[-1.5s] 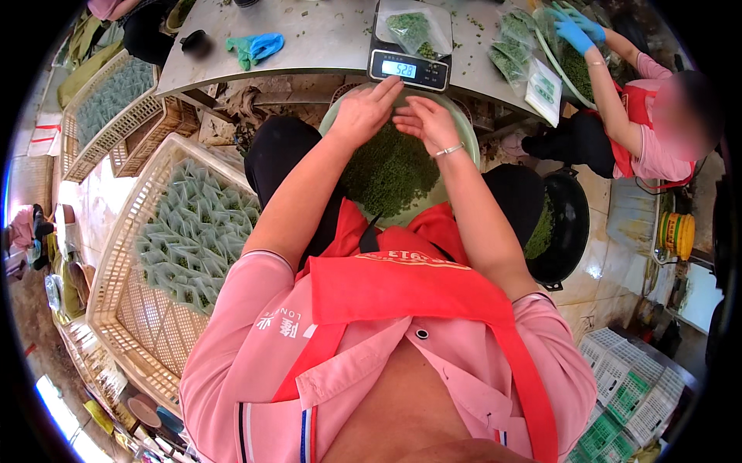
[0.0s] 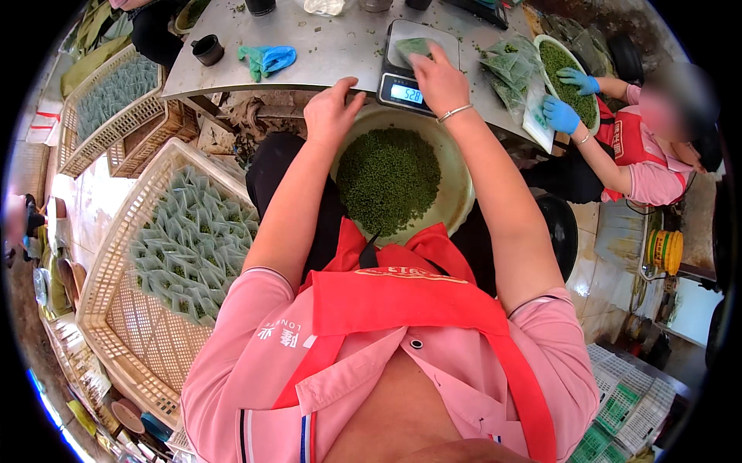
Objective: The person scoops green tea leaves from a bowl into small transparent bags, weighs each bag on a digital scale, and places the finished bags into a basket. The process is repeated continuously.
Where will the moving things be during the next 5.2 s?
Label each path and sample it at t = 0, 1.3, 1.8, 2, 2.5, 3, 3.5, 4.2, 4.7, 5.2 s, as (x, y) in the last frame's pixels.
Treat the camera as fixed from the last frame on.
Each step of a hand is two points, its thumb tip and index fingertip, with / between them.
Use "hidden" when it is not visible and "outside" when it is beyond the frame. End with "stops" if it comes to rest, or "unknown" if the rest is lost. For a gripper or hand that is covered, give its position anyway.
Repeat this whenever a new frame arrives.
small clear bag of green tea leaves: (413, 50) (348, 84) (186, 145) (106, 276) (139, 260) hidden hidden hidden hidden hidden
small clear bag of green tea leaves: hidden (499, 51) (416, 52) stops
left hand: (361, 96)/(353, 80) (361, 92)/(332, 84) (170, 156)/(171, 147) (102, 277)/(99, 281) (134, 257)/(130, 259) (143, 205)/(130, 197) (366, 147)/(371, 137) (373, 151)/(374, 139) (375, 153)/(377, 144) (372, 155)/(373, 145)
right hand: (417, 68)/(414, 62) (509, 36)/(502, 34) (455, 83)/(455, 67) (426, 131)/(420, 123) (401, 209)/(407, 206) (379, 211)/(385, 205) (423, 92)/(421, 75) (430, 101)/(428, 85) (437, 106)/(440, 96) (409, 109)/(414, 106)

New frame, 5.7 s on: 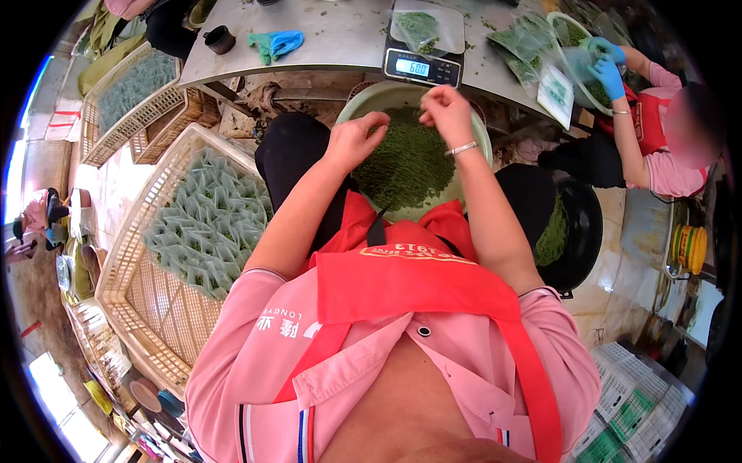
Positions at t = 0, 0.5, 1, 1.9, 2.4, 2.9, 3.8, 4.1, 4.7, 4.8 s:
small clear bag of green tea leaves: (420, 28) (420, 28) (420, 28) (420, 28) (419, 29) (417, 27) (370, 61) (359, 60) (336, 66) (307, 71)
small clear bag of green tea leaves: hidden hidden hidden hidden hidden hidden hidden hidden outside (419, 10)
left hand: (386, 129)/(385, 119) (394, 136)/(391, 136) (390, 132)/(388, 127) (393, 134)/(390, 130) (393, 133)/(390, 129) (356, 67)/(356, 65) (366, 82)/(356, 55) (369, 79)/(351, 59) (329, 62)/(326, 60) (291, 68)/(297, 63)
right hand: (423, 98)/(426, 99) (428, 89)/(434, 81) (425, 72)/(427, 56) (428, 82)/(428, 87) (427, 61)/(435, 56) (427, 66)/(430, 52) (376, 82)/(374, 78) (393, 78)/(378, 65) (467, 18)/(473, 4) (425, 34)/(428, 14)

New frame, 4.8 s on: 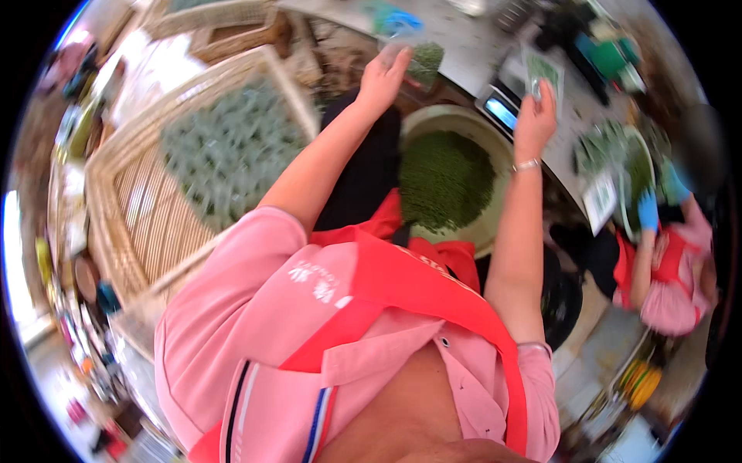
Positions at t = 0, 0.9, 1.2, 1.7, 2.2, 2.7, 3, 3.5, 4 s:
small clear bag of green tea leaves: (421, 64) (178, 137) hidden hidden hidden hidden hidden hidden hidden
small clear bag of green tea leaves: (541, 74) (524, 83) (524, 83) (524, 83) (524, 83) (524, 83) (524, 83) (524, 83) (472, 76)
left hand: (408, 52)/(412, 50) (168, 134)/(163, 139) (176, 106)/(158, 106) (443, 132)/(451, 119) (442, 137)/(446, 132) (444, 139)/(445, 133) (448, 141)/(450, 135) (450, 139)/(453, 133) (460, 91)/(456, 66)
right hand: (532, 95)/(545, 80) (446, 200)/(451, 194) (402, 212)/(411, 213) (494, 165)/(493, 163) (463, 166)/(461, 161) (409, 225)/(409, 220) (475, 156)/(474, 151) (525, 132)/(527, 118) (485, 91)/(483, 88)

